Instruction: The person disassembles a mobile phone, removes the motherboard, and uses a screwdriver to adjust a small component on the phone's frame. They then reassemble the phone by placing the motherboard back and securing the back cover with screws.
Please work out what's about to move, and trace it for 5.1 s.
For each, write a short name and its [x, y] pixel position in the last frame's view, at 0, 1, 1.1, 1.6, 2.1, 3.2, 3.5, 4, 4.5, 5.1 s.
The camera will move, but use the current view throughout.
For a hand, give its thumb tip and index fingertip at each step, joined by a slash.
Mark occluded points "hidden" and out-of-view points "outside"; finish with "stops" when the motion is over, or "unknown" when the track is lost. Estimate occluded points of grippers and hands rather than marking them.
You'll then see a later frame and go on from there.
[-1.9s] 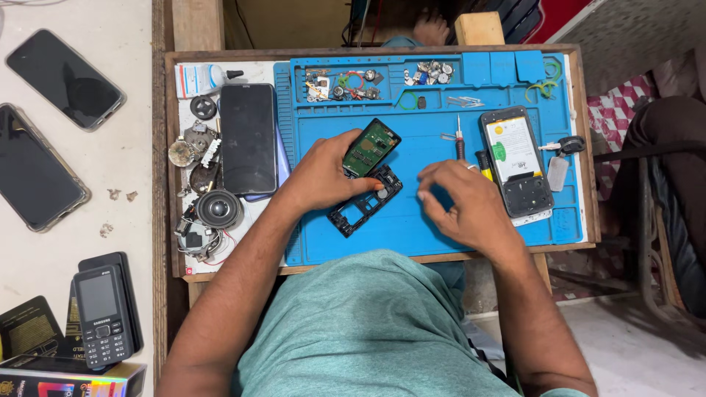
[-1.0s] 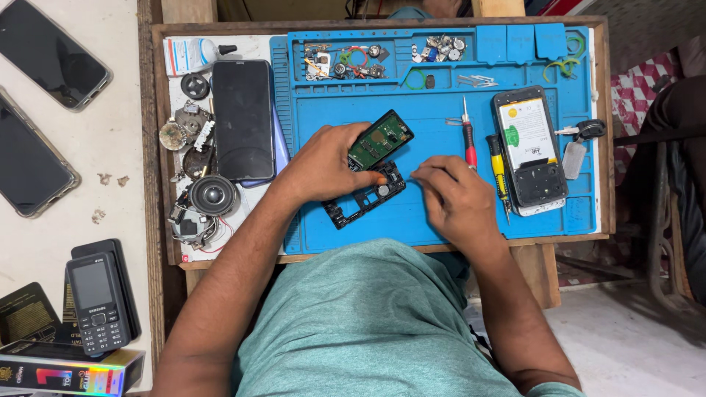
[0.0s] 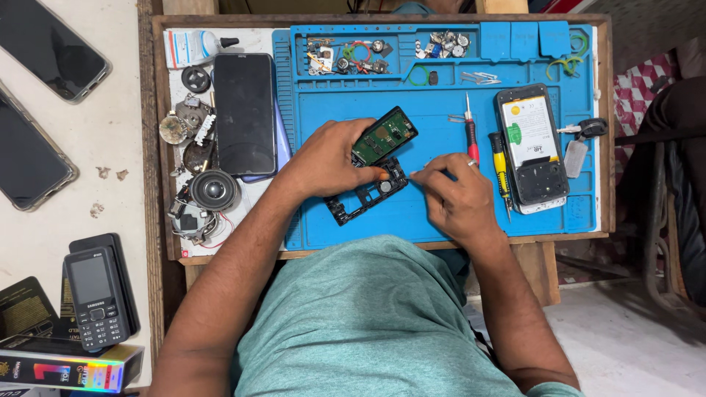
black plastic phone frame: [366, 192] [370, 188] [370, 188] [369, 187] [369, 189] [363, 196] [369, 203] [366, 205] stops
left hand: [387, 181]/[383, 144] [390, 178]/[390, 135] [391, 178]/[390, 134] [390, 175]/[388, 135] [389, 178]/[389, 136] [380, 183]/[380, 139] [388, 192]/[386, 149] [384, 195]/[383, 151] stops
right hand: [426, 180]/[416, 178] [430, 182]/[418, 179] [432, 184]/[421, 181] [428, 181]/[416, 178] [423, 179]/[421, 171] [419, 188]/[413, 181] [431, 195]/[422, 189] [425, 195]/[418, 190] stops

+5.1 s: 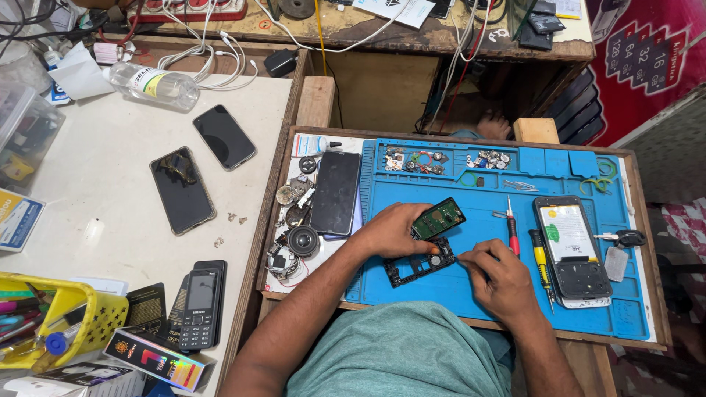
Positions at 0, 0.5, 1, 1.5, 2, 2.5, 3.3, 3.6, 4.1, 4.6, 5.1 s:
steel scalpel blade: [459, 259] [460, 263] [469, 263] [482, 261] [482, 261] [482, 261] [475, 263] [481, 265] [478, 266] [503, 232] [529, 194]
right hand: [464, 263]/[461, 257] [463, 263]/[461, 259] [473, 262]/[472, 257] [506, 234]/[505, 219] [498, 216]/[501, 201] [513, 210]/[513, 197] [479, 279]/[482, 269] [489, 271]/[492, 266] [489, 271]/[493, 264] [518, 239]/[521, 231] [540, 201]/[540, 192]

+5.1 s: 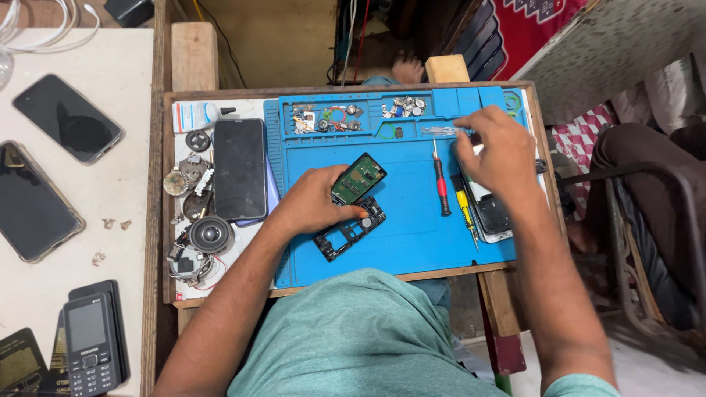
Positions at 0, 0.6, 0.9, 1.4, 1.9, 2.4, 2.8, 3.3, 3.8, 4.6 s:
left hand: [365, 218]/[358, 182] [364, 215]/[358, 180] [365, 215]/[359, 181] [367, 216]/[360, 181] [368, 215]/[361, 180] [367, 215]/[361, 185] [364, 214]/[361, 184] [360, 212]/[357, 183] [355, 216]/[352, 191] [352, 219]/[347, 195]
right hand: [461, 136]/[459, 126] [395, 204]/[392, 200] [399, 211]/[391, 202] [398, 213]/[396, 206] [394, 213]/[390, 205] [407, 207]/[399, 200] [413, 208]/[406, 198] [456, 118]/[454, 111] [422, 129]/[430, 127] [425, 137]/[429, 130]

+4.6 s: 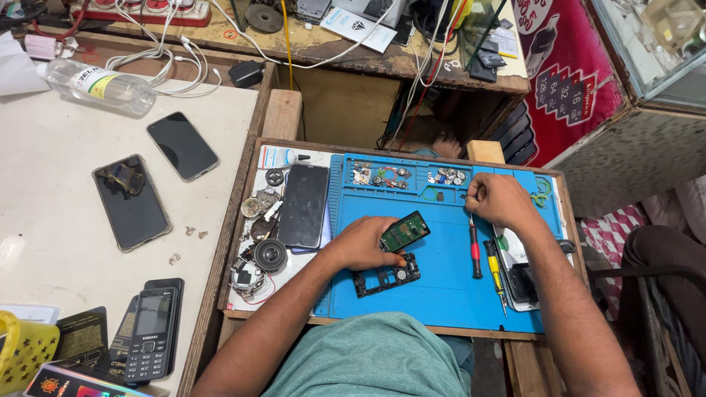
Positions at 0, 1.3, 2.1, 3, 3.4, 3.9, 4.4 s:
right hand: [470, 206]/[474, 202] [474, 190]/[473, 188] [433, 274]/[432, 266] [435, 280]/[429, 270] [441, 279]/[435, 269] [434, 269]/[434, 262] [431, 276]/[430, 270]

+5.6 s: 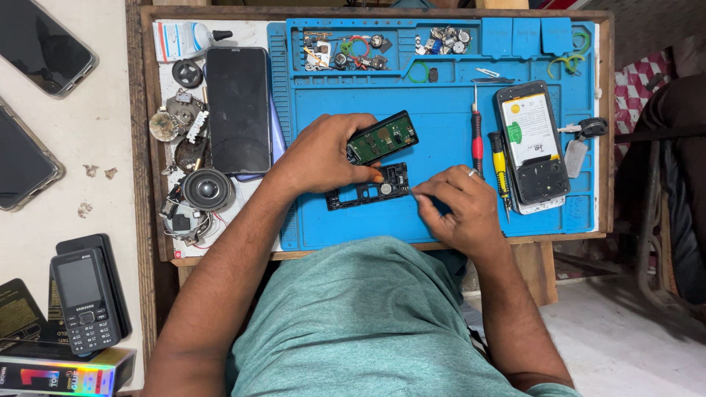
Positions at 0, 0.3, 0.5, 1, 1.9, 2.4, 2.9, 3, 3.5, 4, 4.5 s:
black plastic phone frame: [367, 187] [367, 187] [368, 188] [368, 189] [367, 190] [365, 191] [365, 190] [366, 190] [363, 191] [364, 195] [364, 202]
left hand: [378, 181]/[379, 145] [378, 182]/[379, 144] [379, 183]/[379, 146] [379, 183]/[380, 149] [376, 184]/[377, 148] [375, 184]/[374, 153] [376, 185]/[372, 155] [375, 185]/[371, 154] [376, 186]/[370, 158] [375, 186]/[372, 145] [372, 197]/[366, 163]
right hand: [418, 193]/[418, 192] [419, 193]/[418, 189] [417, 196]/[417, 192] [419, 195]/[417, 191] [417, 197]/[416, 194] [412, 198]/[413, 195] [422, 197]/[424, 194] [422, 199]/[422, 197] [419, 197]/[423, 200] [418, 205]/[424, 205] [421, 214]/[420, 208]

